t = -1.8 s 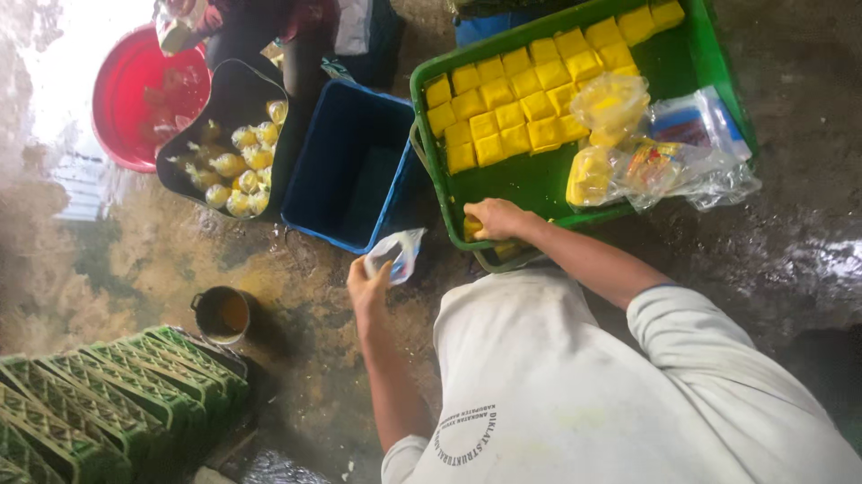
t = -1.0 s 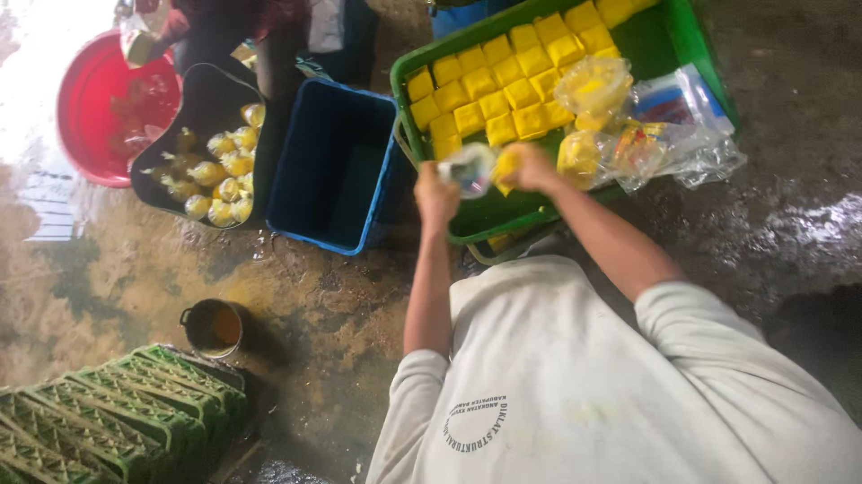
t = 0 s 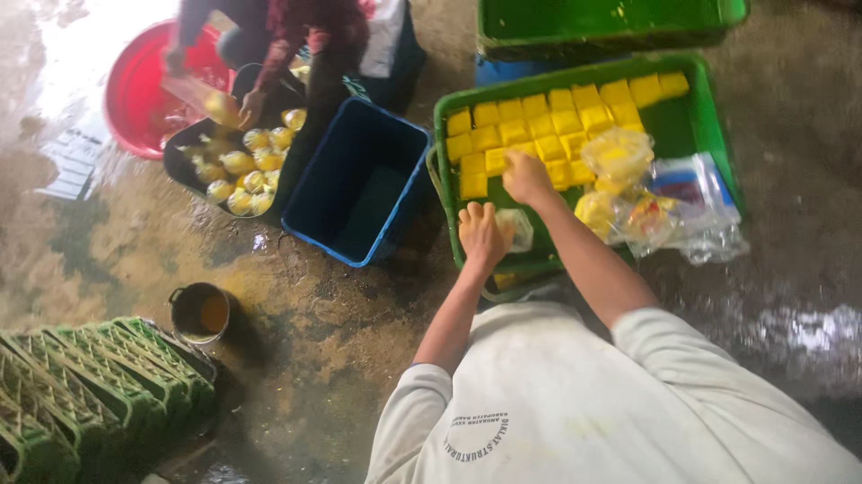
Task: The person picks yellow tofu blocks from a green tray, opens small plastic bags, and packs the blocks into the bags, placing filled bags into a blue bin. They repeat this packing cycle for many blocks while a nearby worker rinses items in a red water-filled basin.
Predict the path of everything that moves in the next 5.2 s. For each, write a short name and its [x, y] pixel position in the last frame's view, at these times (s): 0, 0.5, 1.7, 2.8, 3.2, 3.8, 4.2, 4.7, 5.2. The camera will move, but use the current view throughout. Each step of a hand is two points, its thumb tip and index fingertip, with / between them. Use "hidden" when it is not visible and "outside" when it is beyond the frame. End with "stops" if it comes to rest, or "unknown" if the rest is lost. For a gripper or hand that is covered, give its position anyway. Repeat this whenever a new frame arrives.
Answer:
small clear plastic bag: [512, 230] [503, 240] [509, 248] [507, 262] [504, 262] [598, 235] hidden hidden hidden
bunch of filled tofu bags: [620, 188] [620, 188] [620, 188] [620, 188] [620, 188] [612, 208] [592, 198] [561, 166] [336, 228]
yellow tofu block: [497, 161] [468, 164] hidden hidden hidden hidden hidden hidden hidden
yellow tofu block: [473, 186] [473, 186] [473, 186] [529, 235] [501, 265] hidden hidden hidden hidden
left hand: [509, 224]/[494, 210] [495, 235]/[484, 219] [516, 244]/[518, 219] [488, 253]/[487, 250] [487, 245]/[486, 230] [600, 205]/[602, 195] [583, 183]/[580, 173] [347, 244]/[335, 236] [189, 283]/[180, 278]
right hand: [501, 173]/[501, 155] [470, 179]/[467, 150] [522, 233]/[522, 228] [530, 244]/[514, 220] [502, 265]/[508, 252] [621, 229]/[625, 232] [596, 192]/[591, 173] [555, 148]/[560, 154] [311, 203]/[306, 198]

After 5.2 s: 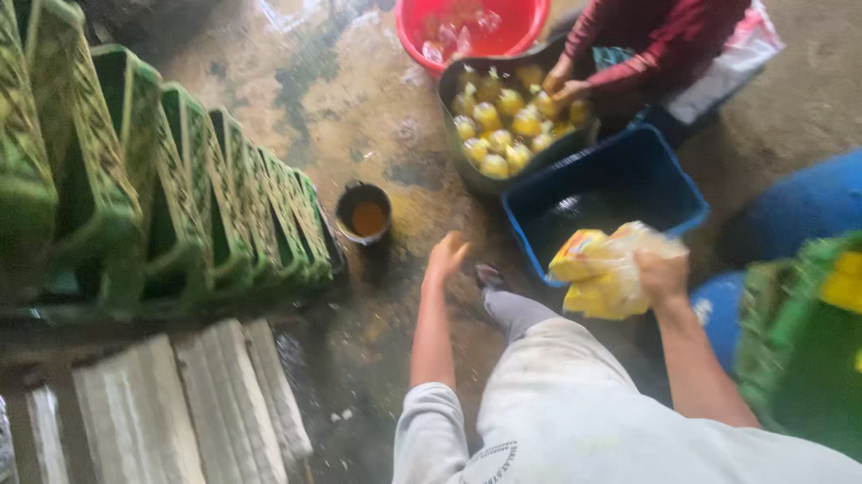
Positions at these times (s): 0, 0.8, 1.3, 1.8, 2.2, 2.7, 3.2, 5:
bunch of filled tofu bags: [609, 269] [457, 121] [461, 34] [476, 70] [477, 78] [477, 78] [477, 78] hidden
left hand: [475, 238]/[465, 227] [360, 193]/[357, 193] [281, 56]/[278, 63] [342, 65]/[341, 75] [344, 57]/[345, 67] [369, 81]/[371, 88] [442, 175]/[438, 177] outside
right hand: [640, 250]/[637, 242] [448, 70]/[452, 69] outside [470, 10]/[473, 11] [477, 39]/[480, 48] [467, 178]/[465, 188] [492, 280]/[478, 285] outside

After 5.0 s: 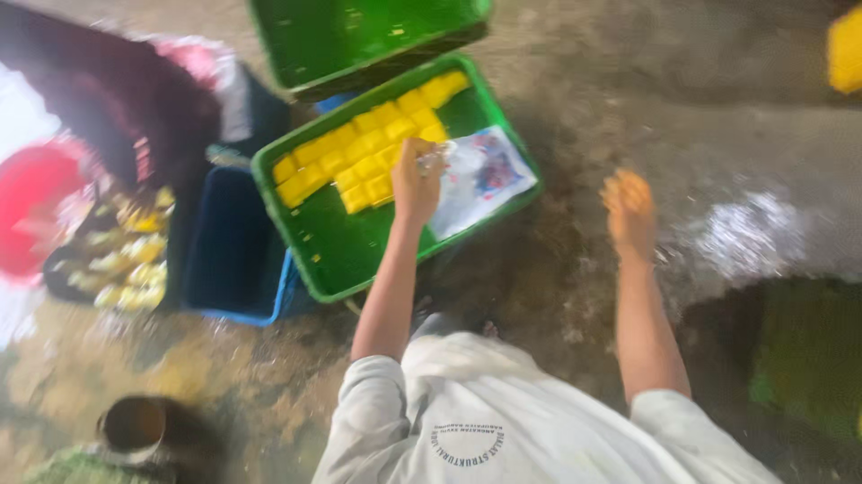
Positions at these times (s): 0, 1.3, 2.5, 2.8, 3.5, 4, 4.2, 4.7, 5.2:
small clear printed plastic bag: [434, 161] [355, 249] [351, 245] [362, 241] [386, 237] [390, 239] stops
yellow tofu block: hidden [423, 133] [423, 133] [423, 133] [423, 133] [423, 133] [423, 133] [394, 111] [389, 124]
left hand: [441, 155]/[435, 148] [374, 254]/[366, 254] [341, 252]/[315, 239] [357, 252]/[342, 233] [364, 244]/[347, 228] [395, 242]/[368, 237] [361, 262]/[339, 254] [326, 372]/[316, 377] [285, 341]/[281, 341]
right hand: [616, 183]/[619, 173] [373, 262]/[372, 257] [359, 264]/[347, 244] [376, 253]/[361, 234] [408, 223]/[408, 211] [389, 230]/[382, 228] [431, 103]/[450, 99] [402, 96]/[410, 100] [392, 121]/[401, 122]

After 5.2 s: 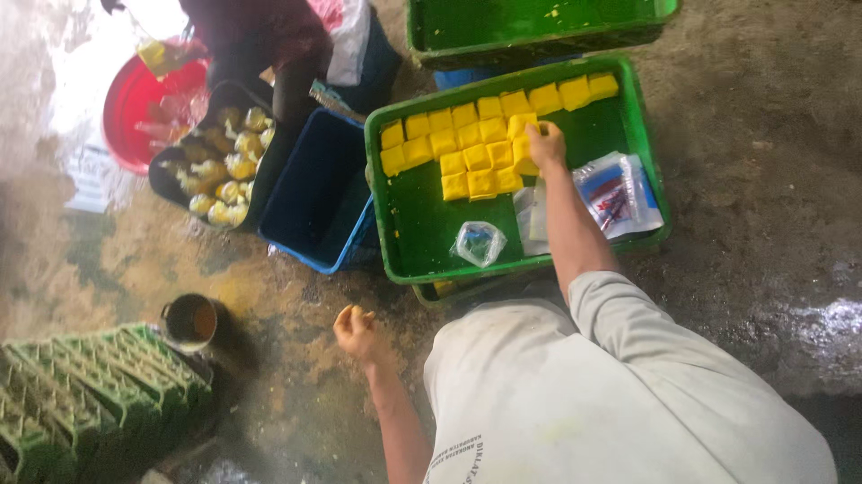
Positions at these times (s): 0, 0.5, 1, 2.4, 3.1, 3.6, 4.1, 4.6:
small clear printed plastic bag: [478, 243] [478, 243] [476, 244] [473, 237] [479, 239] [496, 242] [479, 245] [471, 222]
yellow tofu block: [524, 126] [536, 144] [478, 236] hidden hidden hidden hidden hidden
yellow tofu block: [525, 159] [525, 159] [525, 159] [538, 186] hidden hidden hidden hidden
yellow tofu block: [508, 179] [508, 179] [508, 179] [508, 179] [508, 179] [506, 176] [483, 237] hidden
left hand: [355, 307]/[350, 305] [454, 232]/[442, 233] [468, 234]/[462, 237] [484, 237]/[451, 231] [483, 224]/[480, 204] [501, 245]/[491, 237] [469, 233]/[472, 243] [541, 190]/[537, 191]
right hand: [522, 120]/[529, 121] [521, 148]/[541, 131] [472, 247]/[478, 232] [528, 173]/[528, 163] [478, 236]/[483, 215] [487, 166]/[513, 156] [486, 246]/[484, 231] [552, 202]/[558, 198]

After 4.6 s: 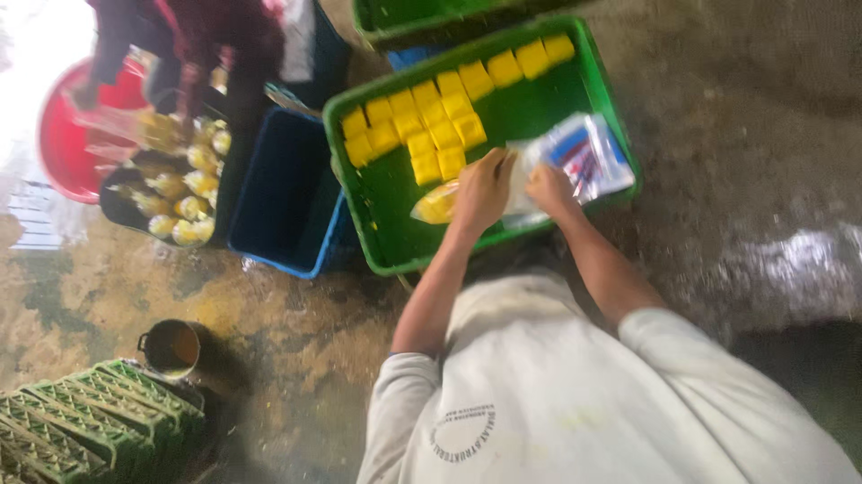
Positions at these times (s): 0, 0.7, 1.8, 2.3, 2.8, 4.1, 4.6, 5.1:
small clear printed plastic bag: [444, 202] [549, 136] stops
small clear printed plastic bag: hidden [583, 127] [437, 174] [425, 167] [449, 198] [447, 212] [447, 212] [452, 202]
yellow tofu block: [559, 48] [559, 48] [559, 48] [559, 48] [559, 48] [546, 41] [530, 35] [519, 59]
left hand: [511, 159]/[508, 161] [547, 151]/[550, 140] [396, 178]/[390, 176] [413, 178]/[389, 168] [431, 209]/[431, 184] [412, 247]/[397, 245] [409, 251]/[405, 249] [442, 202]/[431, 202]
right hand: [524, 172]/[529, 168] [577, 125]/[571, 139] [459, 194]/[463, 191] [441, 195]/[435, 163] [458, 204]/[453, 177] [543, 73]/[540, 46] [500, 54]/[546, 20] [507, 83]/[520, 28]

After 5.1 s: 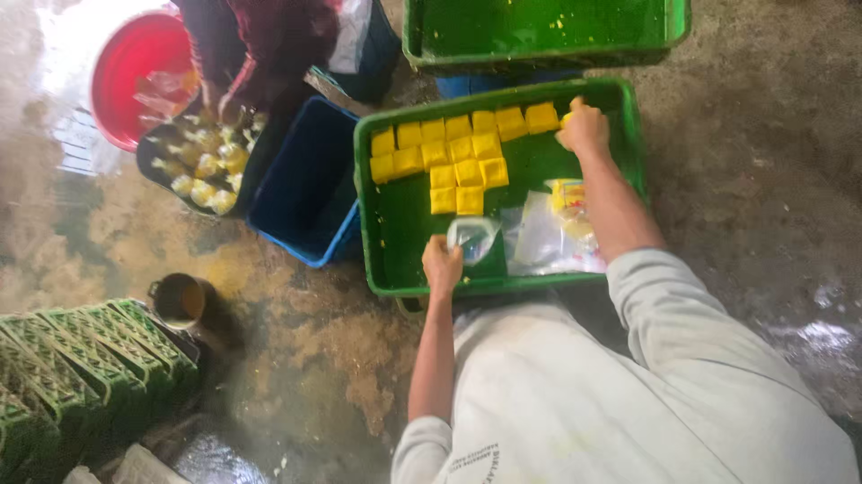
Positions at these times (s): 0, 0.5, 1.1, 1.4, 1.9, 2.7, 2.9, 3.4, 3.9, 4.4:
small clear printed plastic bag: [471, 238] [481, 240] [473, 236] [462, 250] [474, 244] [480, 254] [481, 261] [489, 264] [477, 265] [546, 202]
yellow tofu block: [567, 121] [485, 224] hidden hidden hidden hidden hidden hidden hidden hidden
yellow tofu block: [570, 129] [483, 240] hidden hidden hidden hidden hidden hidden hidden hidden
yellow tofu block: [493, 172] [493, 172] [488, 168] [481, 133] [492, 151] [486, 246] hidden hidden hidden hidden
yellow tofu block: [541, 118] [541, 118] [541, 118] [541, 118] [541, 118] [541, 118] [541, 118] [538, 111] [482, 265] hidden
left hand: [461, 237]/[450, 233] [470, 231]/[466, 232] [471, 231]/[453, 225] [460, 262]/[444, 239] [479, 247]/[447, 233] [480, 238]/[482, 224] [491, 260]/[495, 248] [489, 264]/[484, 251] [470, 248]/[469, 243] [551, 174]/[546, 176]
right hand: [552, 129]/[577, 78] [486, 242]/[482, 225] [477, 168]/[490, 166] [458, 127]/[487, 105] [481, 158]/[490, 139] [481, 254]/[495, 222] [485, 250]/[479, 241] [522, 110]/[550, 92] [472, 269]/[470, 252] [529, 242]/[533, 235]

